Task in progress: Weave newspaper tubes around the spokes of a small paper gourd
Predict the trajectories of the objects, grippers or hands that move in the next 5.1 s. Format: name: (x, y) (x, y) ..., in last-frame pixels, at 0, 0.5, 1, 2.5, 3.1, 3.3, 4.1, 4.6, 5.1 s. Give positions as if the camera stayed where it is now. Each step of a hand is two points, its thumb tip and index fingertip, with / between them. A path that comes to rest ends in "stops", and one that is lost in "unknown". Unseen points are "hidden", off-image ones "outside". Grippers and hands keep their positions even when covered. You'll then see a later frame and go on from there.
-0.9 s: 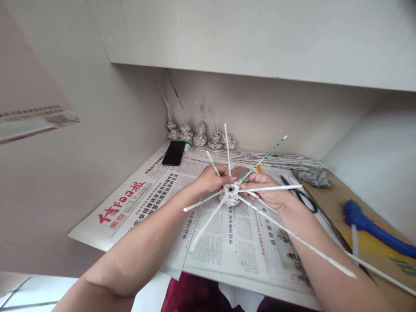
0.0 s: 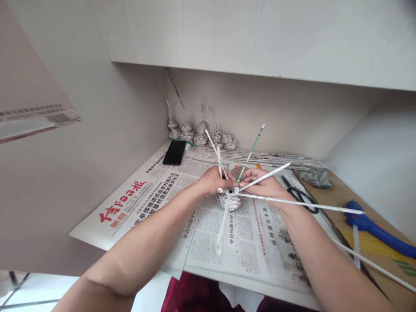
left hand: (240, 186)/(236, 185) (238, 184)/(235, 182) (237, 185)/(235, 183) (239, 182)/(234, 183) (238, 170)/(231, 181) (241, 184)/(232, 182) (239, 187)/(234, 184) (237, 187)/(231, 185) (242, 186)/(235, 187)

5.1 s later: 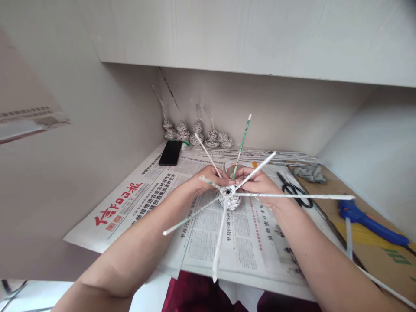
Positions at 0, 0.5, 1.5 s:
right hand: (233, 183)/(236, 180) (238, 178)/(235, 172) (233, 177)/(237, 182)

